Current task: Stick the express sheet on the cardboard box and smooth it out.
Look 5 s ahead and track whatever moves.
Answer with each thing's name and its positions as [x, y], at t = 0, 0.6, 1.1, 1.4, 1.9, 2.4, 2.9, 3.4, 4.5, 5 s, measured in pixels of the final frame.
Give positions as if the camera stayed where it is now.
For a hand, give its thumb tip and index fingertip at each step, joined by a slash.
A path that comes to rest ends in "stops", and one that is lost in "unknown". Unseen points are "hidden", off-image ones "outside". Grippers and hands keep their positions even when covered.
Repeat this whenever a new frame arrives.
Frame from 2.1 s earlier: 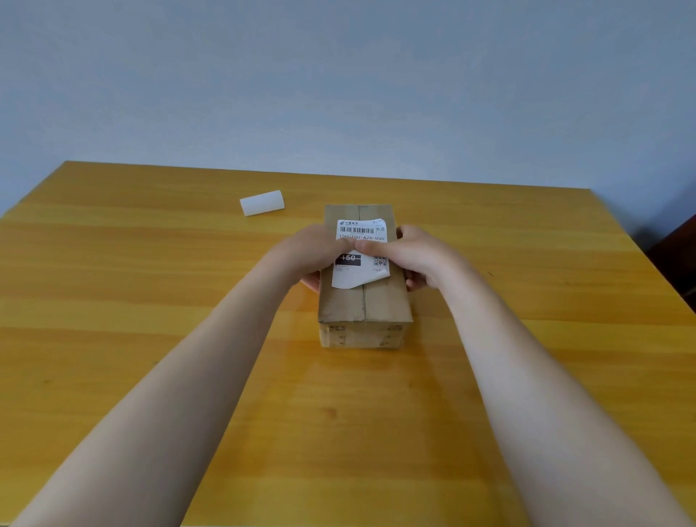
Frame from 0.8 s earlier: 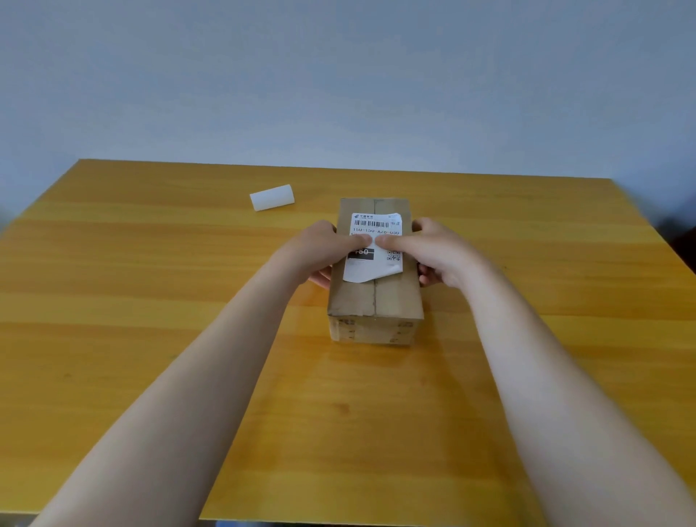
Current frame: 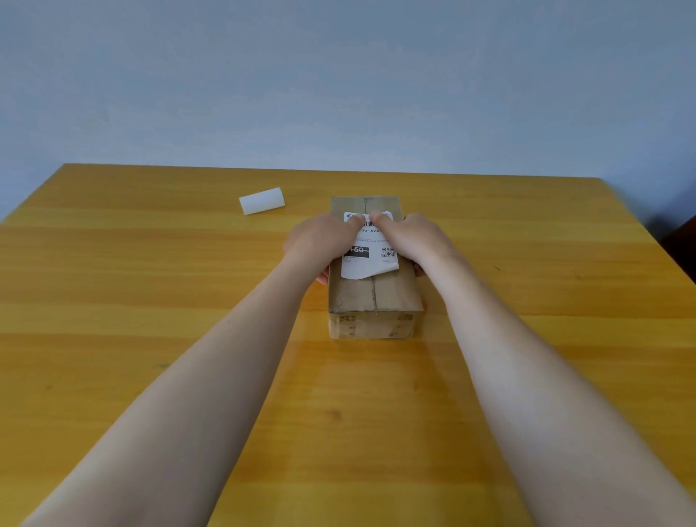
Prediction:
white printed shipping label: [370, 244] [368, 244] [368, 243] [369, 245] [369, 244] [367, 241] [367, 238] [358, 203] [357, 209] [357, 209]
brown cardboard box: [372, 266] [371, 266] [369, 266] [370, 268] [370, 268] [368, 264] [370, 261] [361, 226] stops
left hand: [360, 216]/[344, 252] [352, 207]/[342, 244] [367, 224]/[344, 249] [367, 242]/[340, 251] [356, 260]/[345, 254] [369, 240]/[346, 253] [365, 244]/[350, 246] [354, 205]/[348, 197] [355, 218]/[353, 214] [358, 215]/[355, 215]
right hand: [373, 212]/[391, 243] [386, 208]/[391, 238] [369, 222]/[387, 241] [360, 243]/[386, 244] [381, 263]/[390, 250] [364, 232]/[381, 240] [366, 243]/[372, 228] [358, 217]/[361, 189] [355, 227]/[355, 204] [354, 219]/[358, 204]

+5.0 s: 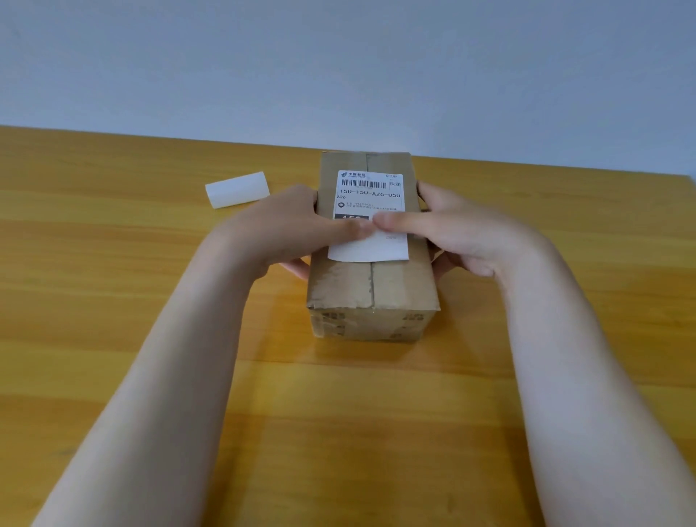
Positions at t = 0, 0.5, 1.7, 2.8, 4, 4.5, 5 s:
left hand: [372, 224]/[366, 221] [374, 246]/[372, 225] [364, 218]/[357, 214] [374, 206]/[369, 225] [371, 192]/[330, 208] [347, 168]/[324, 203] [373, 211]/[340, 208]
right hand: [365, 229]/[371, 203] [362, 253]/[370, 205] [365, 219]/[388, 202] [373, 208]/[385, 204] [380, 188]/[408, 200] [405, 172]/[405, 211] [371, 197]/[393, 210]

